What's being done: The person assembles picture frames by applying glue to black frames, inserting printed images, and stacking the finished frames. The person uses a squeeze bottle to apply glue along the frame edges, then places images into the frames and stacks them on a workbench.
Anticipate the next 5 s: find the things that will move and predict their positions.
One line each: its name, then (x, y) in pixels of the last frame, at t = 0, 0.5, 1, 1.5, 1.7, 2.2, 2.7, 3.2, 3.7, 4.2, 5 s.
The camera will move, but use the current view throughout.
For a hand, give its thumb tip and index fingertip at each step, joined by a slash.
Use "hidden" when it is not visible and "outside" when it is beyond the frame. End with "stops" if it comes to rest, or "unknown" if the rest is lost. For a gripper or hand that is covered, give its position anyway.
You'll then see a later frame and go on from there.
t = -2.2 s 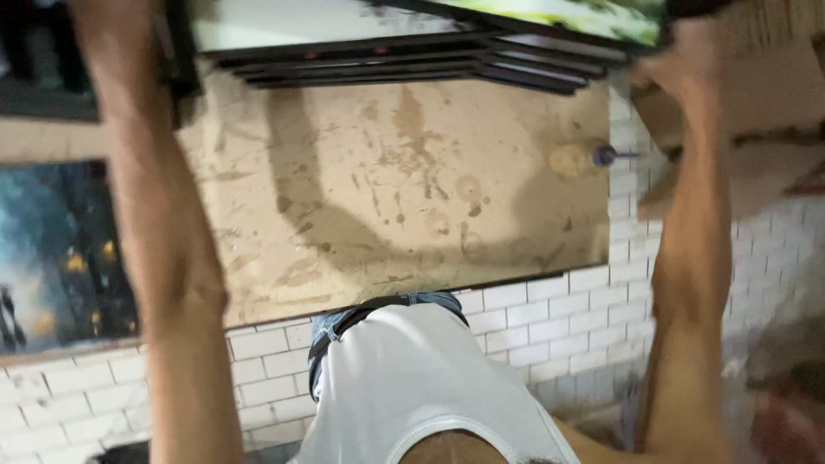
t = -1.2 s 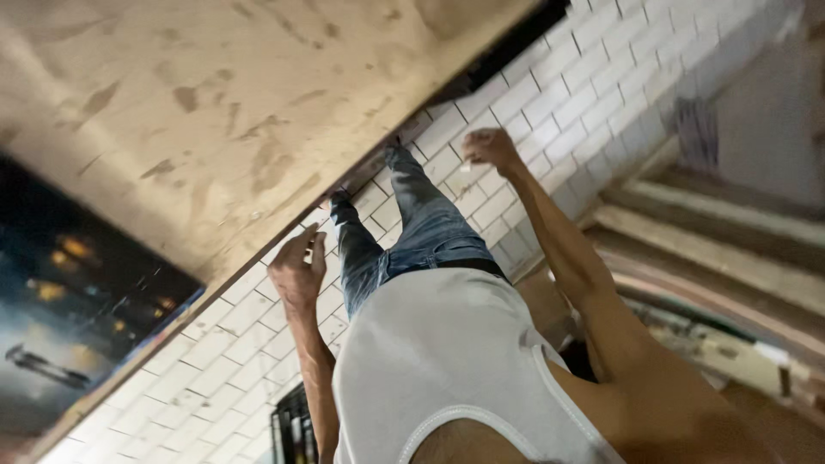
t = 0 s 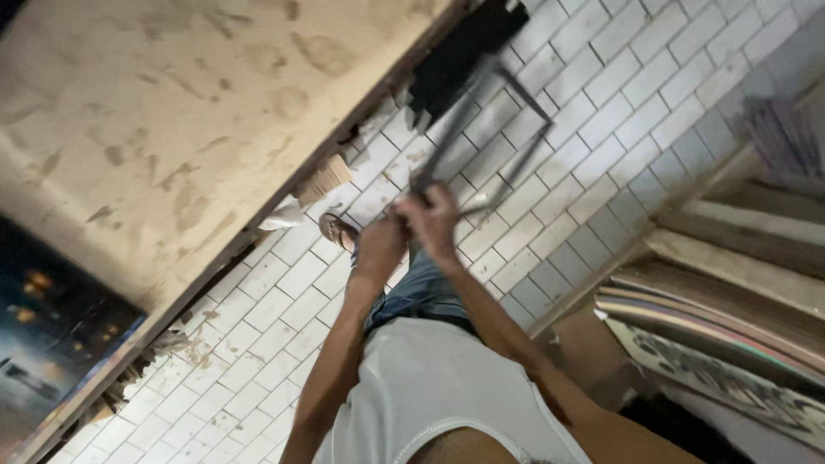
black rectangular picture frame: (483, 139) (218, 168) (214, 118) (209, 105) (218, 104) (202, 118) stops
yellow glue squeeze bottle with purple nozzle: outside outside outside outside outside (104, 208) (131, 220) (82, 174) outside (42, 95) outside
left hand: (408, 233)/(399, 215) (219, 296)/(221, 294) (200, 271)/(180, 295) (204, 247)/(187, 274) (210, 231)/(205, 258) (215, 222)/(184, 263) (219, 221)/(185, 262) (228, 220)/(196, 260) (230, 223)/(203, 258) (224, 236)/(198, 266) (208, 267)/(192, 298)
right hand: (398, 202)/(409, 199) (261, 275)/(240, 250) outside outside outside (155, 191)/(135, 175) (185, 211)/(147, 176) (139, 159)/(112, 136) (29, 92)/outside (102, 88)/(49, 47) outside

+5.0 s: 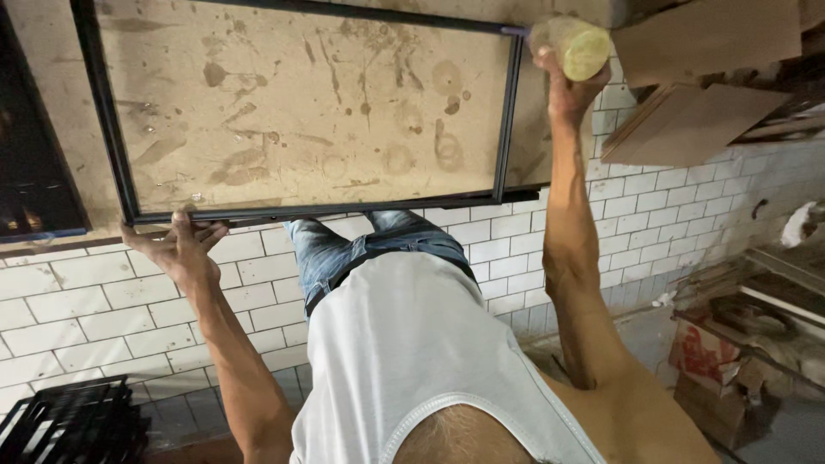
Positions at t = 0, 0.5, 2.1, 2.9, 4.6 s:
yellow glue squeeze bottle with purple nozzle: (570, 46) (516, 110) (196, 164) (569, 143) (495, 64)
left hand: (179, 214)/(121, 225) (172, 220)/(123, 236) (182, 208)/(194, 193) (179, 222)/(115, 224) (100, 191)/(73, 164)
right hand: (544, 52)/(572, 32) (499, 118)/(514, 86) (222, 160)/(213, 135) (550, 152)/(551, 145) outside

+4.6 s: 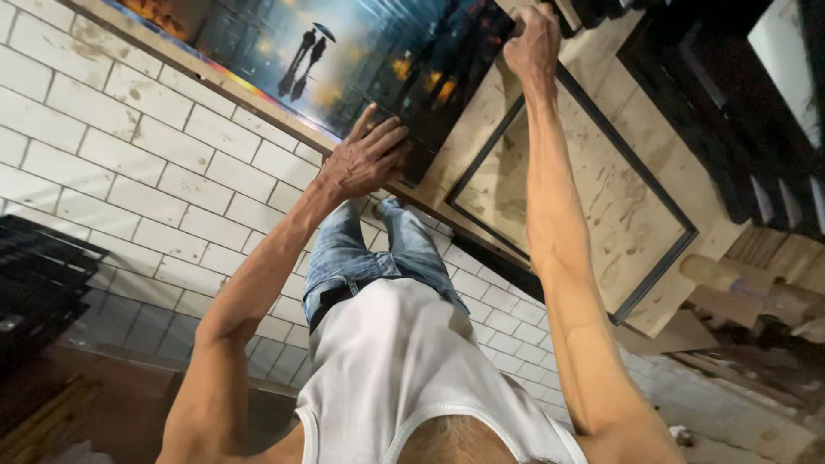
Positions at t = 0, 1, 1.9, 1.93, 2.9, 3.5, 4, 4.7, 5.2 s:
print of a couple under an umbrella: (322, 45) (341, 35) (324, 21) (329, 22) (319, 36) (294, 33) (290, 29) (305, 12) (358, 26)
right hand: (517, 18)/outside (523, 5)/outside (482, 68)/(497, 55) (481, 70)/(495, 59) (479, 84)/(486, 98) (475, 95)/(481, 108) (472, 91)/(478, 110) (507, 83)/(507, 86) (555, 146)/(583, 130)

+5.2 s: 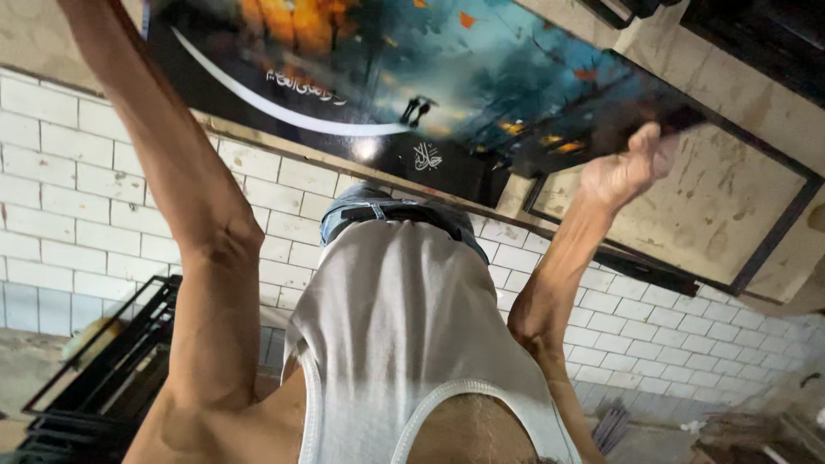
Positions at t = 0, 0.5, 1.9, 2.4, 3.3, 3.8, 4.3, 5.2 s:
print of a couple under an umbrella: (412, 71) (458, 138) (525, 190) (515, 197) (507, 195) (454, 154) (380, 96) (322, 37)
left hand: (197, 67)/(138, 55) (511, 179)/(484, 137) (600, 235)/(604, 228) (604, 230)/(586, 239) (592, 231)/(576, 246) (560, 241)/(564, 228) outside outside
right hand: (629, 134)/(657, 111) (563, 206)/(583, 190) (620, 226)/(617, 223) (624, 239)/(620, 232) (638, 214)/(623, 208) (600, 220)/(579, 181) (506, 137)/(473, 93) outside

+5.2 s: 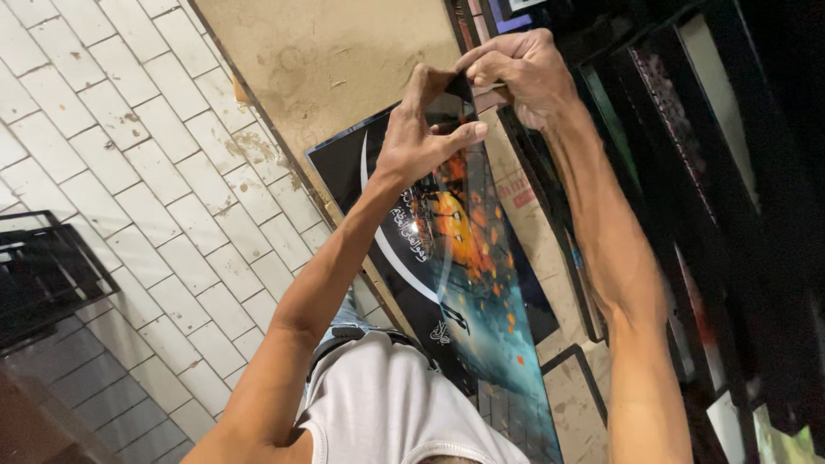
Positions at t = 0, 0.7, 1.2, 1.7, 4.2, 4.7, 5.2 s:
print of a couple under an umbrella: (483, 277) (472, 273) (458, 267) (467, 260) (407, 317) (395, 281) (481, 386)
left hand: (487, 129)/(453, 80) (469, 140)/(438, 84) (456, 154)/(429, 104) (469, 153)/(442, 97) (284, 149)/(264, 164) (264, 127)/(270, 112) (434, 263)/(430, 245)
right hand: (476, 66)/(464, 65) (461, 72)/(456, 78) (448, 110)/(440, 88) (460, 112)/(453, 95) unknown

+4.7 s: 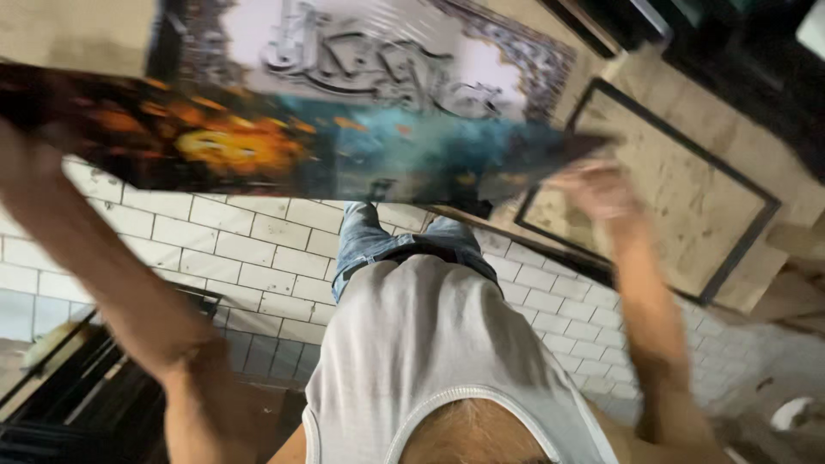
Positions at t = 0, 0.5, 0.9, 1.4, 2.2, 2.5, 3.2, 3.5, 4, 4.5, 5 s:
black rectangular picture frame: (651, 193) (651, 193) (651, 193) (651, 193) (651, 193) (651, 193) (560, 170) (555, 173) (549, 176) (561, 180) (554, 190)
print of a couple under an umbrella: (309, 148) (493, 189) (615, 220) (625, 203) (614, 203) (608, 197) (634, 203) (626, 205) (618, 206) (640, 208) (640, 213)
left hand: (6, 86)/outside (323, 96)/(309, 80) (494, 185)/(488, 156) (551, 168)/(521, 118) (493, 198)/(480, 183) (475, 213)/(459, 200) (487, 222)/(480, 199) (483, 220)/(480, 199) (485, 219)/(483, 205) (603, 89)/(604, 69) (593, 105)/(621, 76)
right hand: (573, 175)/(566, 165) (643, 219)/(654, 206) (720, 281)/(729, 260) (716, 265)/(729, 242) (706, 294)/(703, 289) (671, 313)/(676, 300) (699, 312)/(705, 302) (699, 308)/(701, 299) (687, 305)/(685, 300) (762, 197)/(790, 187) (733, 242)/(744, 230)

